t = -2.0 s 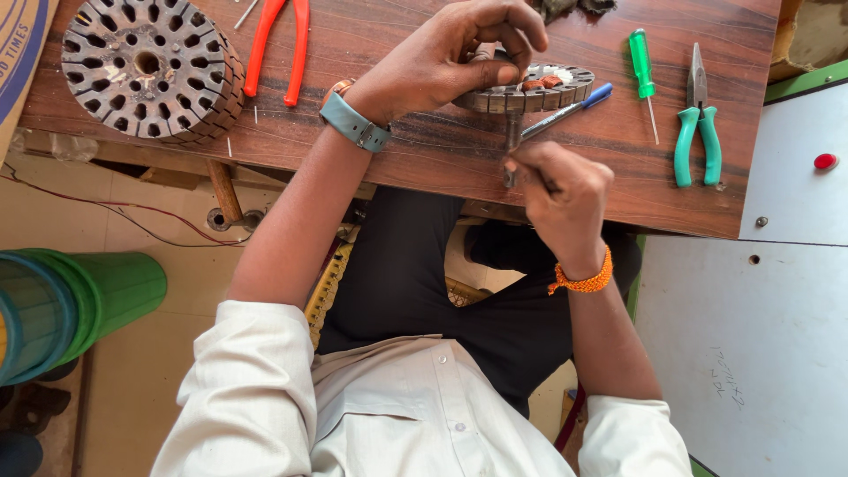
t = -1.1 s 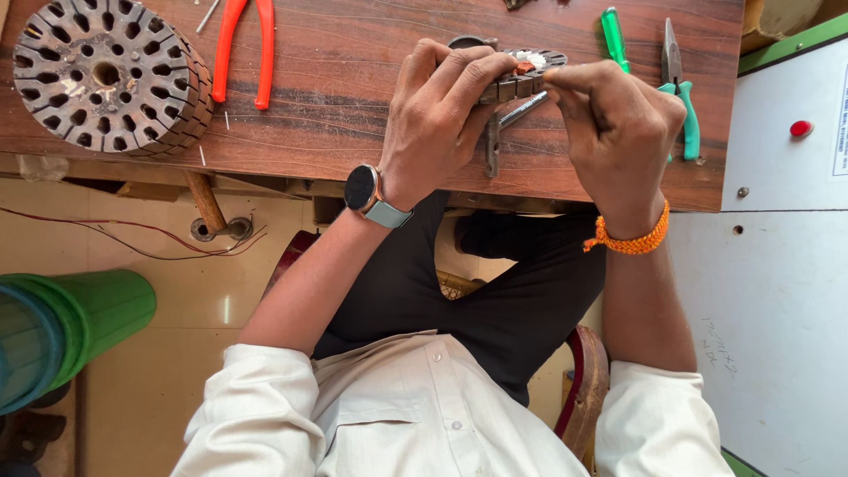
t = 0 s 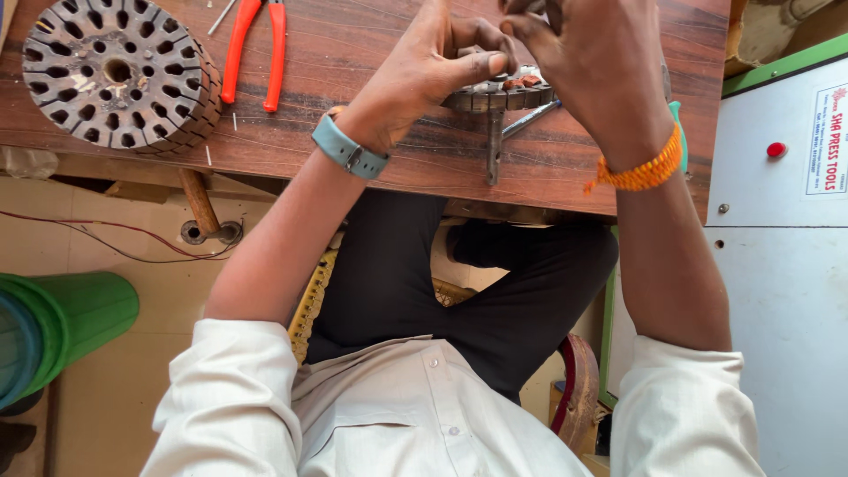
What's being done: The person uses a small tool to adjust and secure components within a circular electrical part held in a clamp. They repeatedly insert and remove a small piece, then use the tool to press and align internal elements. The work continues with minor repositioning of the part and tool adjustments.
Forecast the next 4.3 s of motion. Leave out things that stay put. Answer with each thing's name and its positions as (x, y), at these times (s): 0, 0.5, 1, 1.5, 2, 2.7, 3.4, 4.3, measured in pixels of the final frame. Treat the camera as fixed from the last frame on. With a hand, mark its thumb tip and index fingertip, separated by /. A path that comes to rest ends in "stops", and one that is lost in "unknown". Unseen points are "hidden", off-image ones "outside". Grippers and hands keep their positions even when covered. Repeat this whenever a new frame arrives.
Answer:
left hand: (501, 60)/outside (495, 73)/outside (498, 77)/(505, 48) (511, 110)/(515, 66) (509, 112)/(509, 65) (507, 114)/(512, 62) (501, 77)/(495, 9) (515, 119)/(521, 54)
right hand: (514, 24)/(523, 16) (510, 92)/(521, 89) (505, 123)/(513, 125) (563, 146)/(561, 140) (567, 77)/(578, 85) (543, 35)/(553, 32) (524, 77)/(537, 71) (526, 158)/(521, 155)

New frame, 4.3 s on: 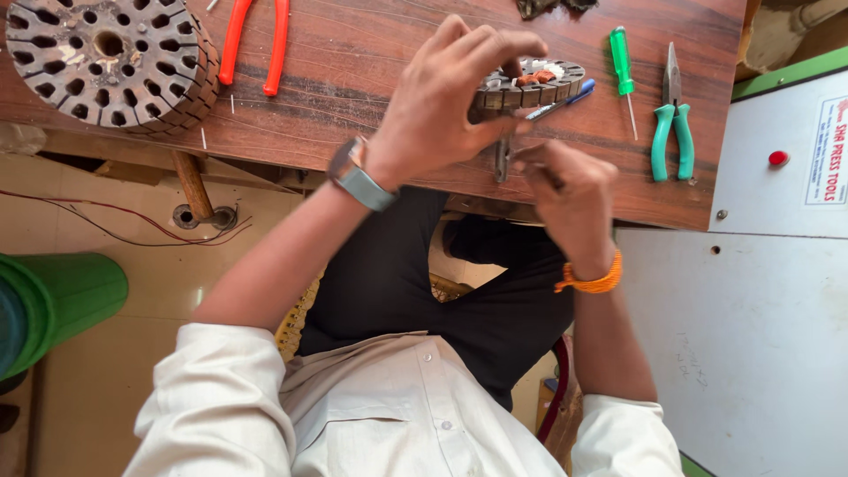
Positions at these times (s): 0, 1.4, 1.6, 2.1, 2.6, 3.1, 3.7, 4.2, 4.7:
left hand: (523, 114)/(533, 47) (527, 124)/(524, 53) (515, 60)/outside (507, 76)/outside (528, 114)/(545, 44) (503, 104)/(514, 70) (516, 111)/(519, 73) (514, 122)/(517, 68) (507, 67)/outside
right hand: (531, 155)/(526, 152) outside/(545, 1) outside (544, 100)/(553, 96) (536, 150)/(531, 141) (576, 106)/(589, 119) (579, 90)/(596, 98) (538, 19)/(549, 6) (522, 40)/(549, 31)

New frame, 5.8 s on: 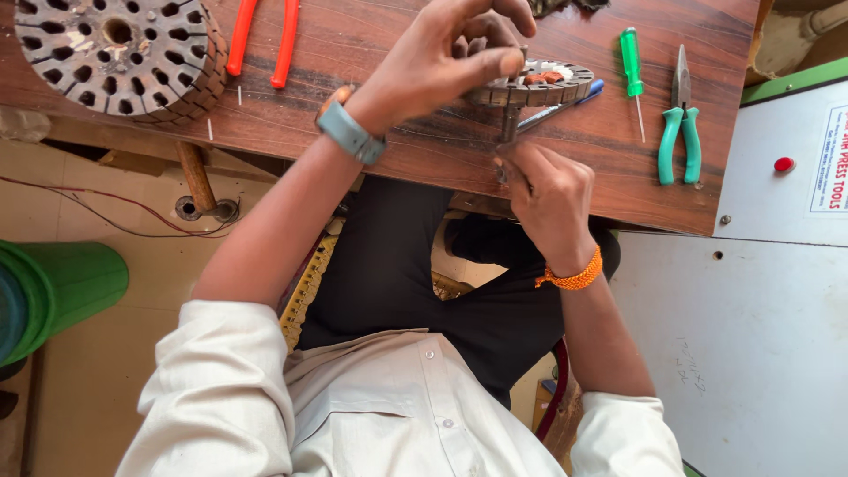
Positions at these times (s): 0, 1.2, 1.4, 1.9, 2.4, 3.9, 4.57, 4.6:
slotted metal stator with shaft and copper coils: (523, 87) (525, 85) (521, 91) (517, 91) (529, 91) (480, 98) (502, 101) (501, 100)
thin copper winding wire: hidden hidden hidden (530, 90) hidden hidden (484, 117) (484, 117)
left hand: (518, 73)/(525, 32) (523, 100)/outside (532, 61)/(543, 49) (521, 70)/(527, 4) (526, 108)/(540, 60) (467, 69)/outside (478, 93)/(501, 5) (479, 92)/(501, 7)
right hand: (509, 156)/(505, 154) (553, 20)/(567, 14) (543, 22)/(566, 17) (536, 104)/(554, 103) (552, 155)/(545, 151) (479, 26)/(498, 11) (481, 132)/(493, 131) (482, 132)/(493, 130)

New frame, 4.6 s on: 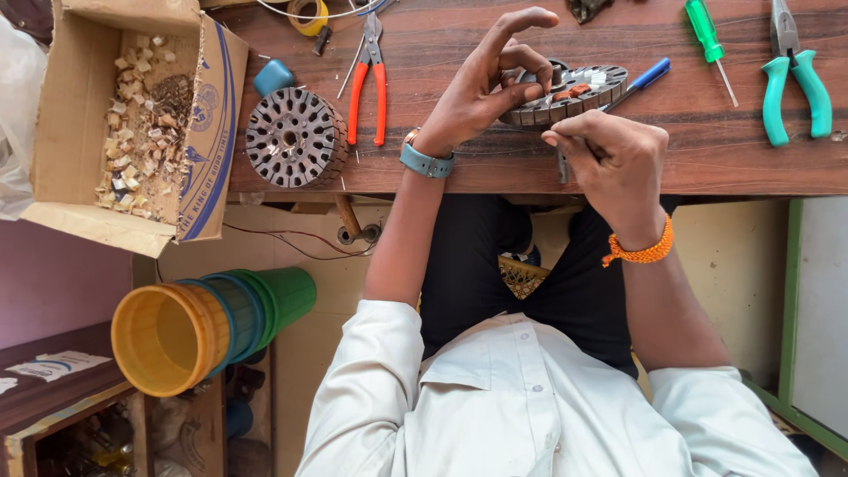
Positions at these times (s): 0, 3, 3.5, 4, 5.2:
slotted metal stator with shaft and copper coils: (563, 98) (585, 141) (585, 141) (585, 141) (581, 86)
left hand: (544, 95)/(548, 20) (394, 259)/(395, 257) (402, 259)/(401, 255) (396, 270)/(393, 265) (574, 108)/(571, 71)

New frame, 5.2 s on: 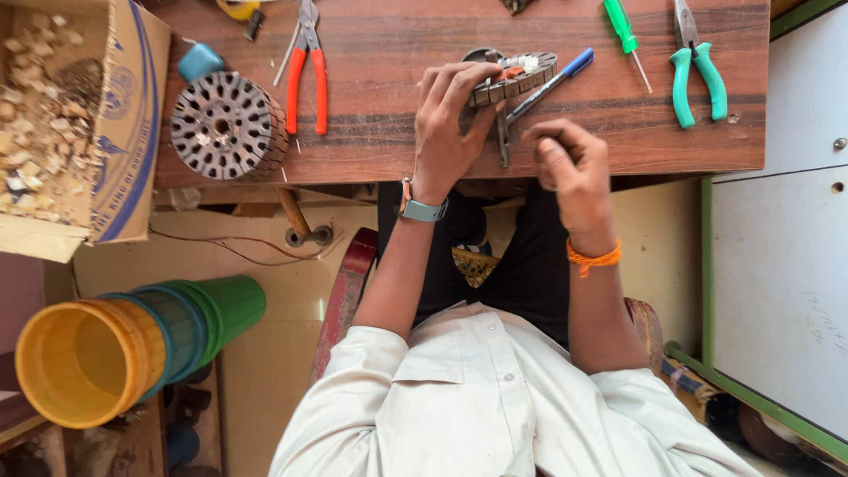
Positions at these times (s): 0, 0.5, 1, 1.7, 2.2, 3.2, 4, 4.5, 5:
left hand: (500, 100)/(494, 65) (502, 102)/(486, 73) (508, 107)/(487, 68) (498, 74)/outside (522, 107)/(506, 52) (500, 59)/(457, 1) (508, 70)/outside (508, 82)/outside (503, 76)/(513, 33)
right hand: (539, 138)/(528, 136) (535, 70)/(544, 75) (543, 19)/(547, 26) (511, 89)/(521, 89) (556, 128)/(546, 127) (509, 40)/(518, 28) (522, 108)/(527, 108) (515, 118)/(524, 116) (512, 137)/(514, 134)

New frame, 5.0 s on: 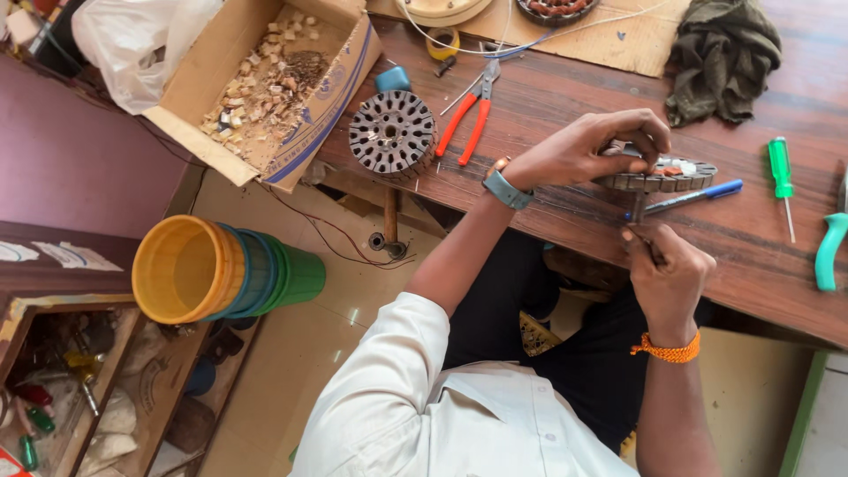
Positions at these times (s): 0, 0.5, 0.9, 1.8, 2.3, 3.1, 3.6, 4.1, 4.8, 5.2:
left hand: (649, 174)/(674, 142) (647, 197)/(662, 160) (616, 193)/(642, 161) (635, 194)/(635, 157) (649, 160)/(651, 153) (653, 202)/(659, 144) (648, 193)/(655, 161) (652, 197)/(650, 147) (657, 164)/(662, 104) (656, 163)/(667, 131)
right hand: (632, 229)/(636, 227) (637, 232)/(644, 229) (644, 238)/(644, 225) (693, 146)/(700, 156) unknown

